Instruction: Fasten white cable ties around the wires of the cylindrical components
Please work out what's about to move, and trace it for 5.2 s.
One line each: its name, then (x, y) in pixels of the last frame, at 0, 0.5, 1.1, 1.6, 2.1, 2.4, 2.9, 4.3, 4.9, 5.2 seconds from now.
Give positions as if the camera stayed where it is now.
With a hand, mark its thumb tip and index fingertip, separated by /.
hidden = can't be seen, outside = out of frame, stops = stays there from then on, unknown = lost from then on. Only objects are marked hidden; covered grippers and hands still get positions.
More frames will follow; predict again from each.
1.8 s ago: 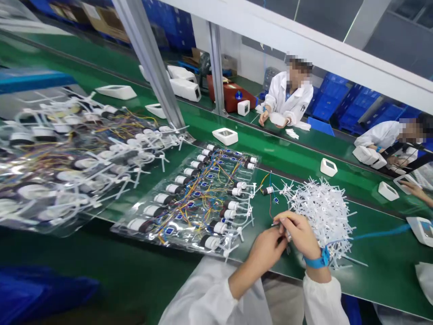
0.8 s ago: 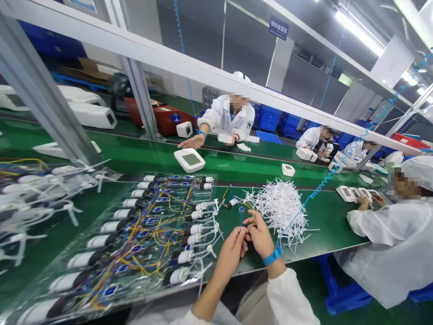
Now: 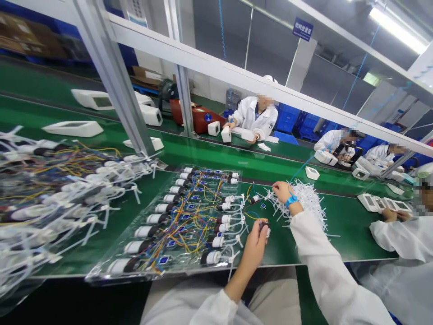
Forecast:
white cable tie: (273, 190) (271, 187) (276, 214) (279, 219) (277, 220) (274, 218) (274, 220) (280, 220) (282, 215) (283, 227)
left hand: (268, 225)/(268, 224) (267, 223)/(267, 218) (268, 227)/(264, 218) (269, 227)/(264, 220) (268, 226)/(262, 221) (267, 226)/(259, 221) (270, 226)/(260, 222) (273, 230)/(265, 226) stops
right hand: (274, 189)/(271, 189) (272, 187)/(270, 189) (278, 211)/(276, 213) (278, 221)/(283, 224) (276, 223)/(277, 226) (275, 223)/(274, 224) (273, 224)/(275, 220) (271, 224)/(271, 224) (277, 215)/(277, 219) (272, 223)/(272, 224)

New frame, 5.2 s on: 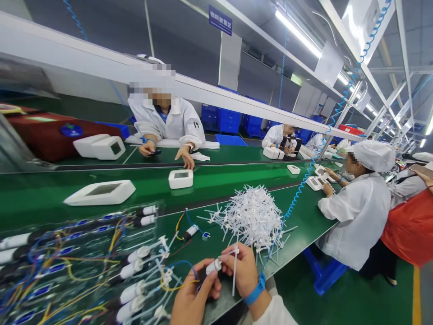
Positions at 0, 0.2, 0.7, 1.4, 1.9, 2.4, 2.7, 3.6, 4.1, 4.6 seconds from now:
white cable tie: (236, 252) (237, 253) (238, 253) (241, 253) (241, 254) (241, 255) (242, 254) (244, 260) stops
left hand: (217, 268)/(214, 264) (214, 266)/(213, 265) (216, 266)/(216, 267) (216, 266)/(215, 269) (219, 268)/(216, 270) (220, 269)/(217, 270) (220, 269)/(218, 269) (221, 269)/(220, 271) stops
right hand: (218, 257)/(222, 256) (219, 260)/(223, 258) (221, 262)/(226, 259) (226, 262)/(233, 259) (223, 264)/(233, 256) (224, 264)/(234, 257) (225, 264)/(234, 259) (226, 267)/(227, 267) (228, 265)/(229, 266) (226, 269)/(228, 268)

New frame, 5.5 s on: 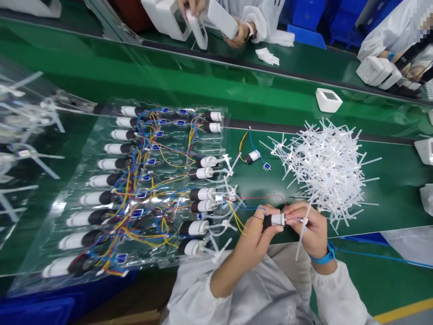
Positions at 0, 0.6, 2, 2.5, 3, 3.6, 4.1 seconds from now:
black and white cylindrical component with wires: (275, 220) (278, 209) (272, 202) (272, 201) (274, 202) (273, 203) (278, 204)
white cable tie: (305, 220) (307, 206) (293, 204) (291, 201) (294, 204) (298, 205) (300, 210)
left hand: (277, 225)/(279, 218) (278, 237)/(280, 222) (287, 236)/(281, 236) (286, 232)/(278, 230) (288, 229)/(281, 229) (276, 230)/(276, 218) (270, 224)/(264, 215)
right hand: (287, 220)/(284, 221) (293, 205)/(291, 202) (285, 208)/(286, 190) (295, 216)/(291, 191) (283, 221)/(279, 216) (287, 222)/(290, 214) (288, 226)/(292, 220)

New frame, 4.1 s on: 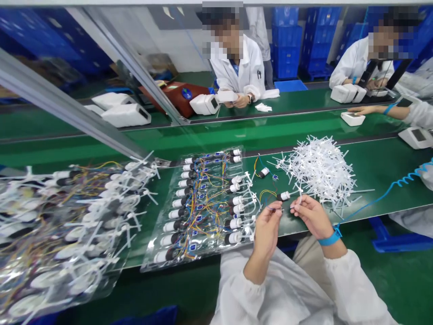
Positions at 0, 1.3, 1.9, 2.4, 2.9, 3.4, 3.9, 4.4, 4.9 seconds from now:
left hand: (280, 210)/(277, 208) (289, 211)/(285, 213) (291, 213)/(287, 214) (289, 214)/(288, 216) (289, 213)/(289, 218) (288, 213)/(288, 216) (287, 212)/(287, 215) (290, 213)/(284, 211) (299, 229)/(296, 220)
right hand: (292, 207)/(297, 206) (289, 209)/(296, 207) (289, 210)/(296, 207) (289, 213)/(292, 211) (288, 215)/(291, 216) (290, 213)/(291, 213) (288, 210)/(290, 213) (291, 209)/(289, 211) (299, 202)/(297, 202)

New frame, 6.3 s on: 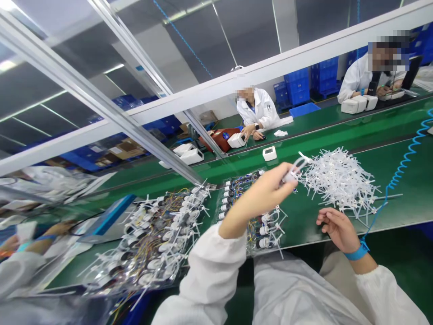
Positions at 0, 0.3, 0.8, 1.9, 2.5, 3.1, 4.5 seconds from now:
black and white cylindrical component with wires: (289, 178) (264, 158) (261, 187) stops
white cable tie: (304, 161) (277, 148) (273, 187) stops
left hand: (296, 181)/(301, 181) (268, 169)/(267, 163) (264, 193)/(265, 188) (260, 188)/(265, 183) (261, 191)/(265, 188) (262, 192)/(266, 189) (263, 187)/(266, 185)

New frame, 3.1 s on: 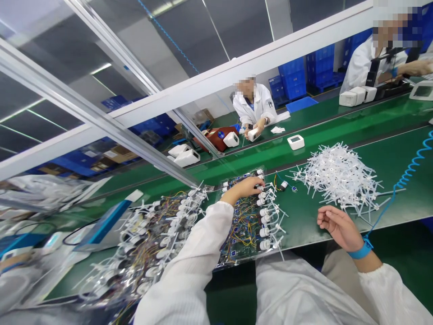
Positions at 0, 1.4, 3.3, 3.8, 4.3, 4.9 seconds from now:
black and white cylindrical component with wires: (259, 188) (258, 188) (242, 202) (236, 206) stops
black and white cylindrical component with wires: (283, 185) (283, 185) (283, 185) (283, 185) (291, 189) (306, 197)
left hand: (260, 191)/(264, 189) (262, 186)/(264, 184) (262, 192)/(264, 191) (274, 181)/(281, 179) (290, 187)/(294, 188) (307, 205)/(312, 199)

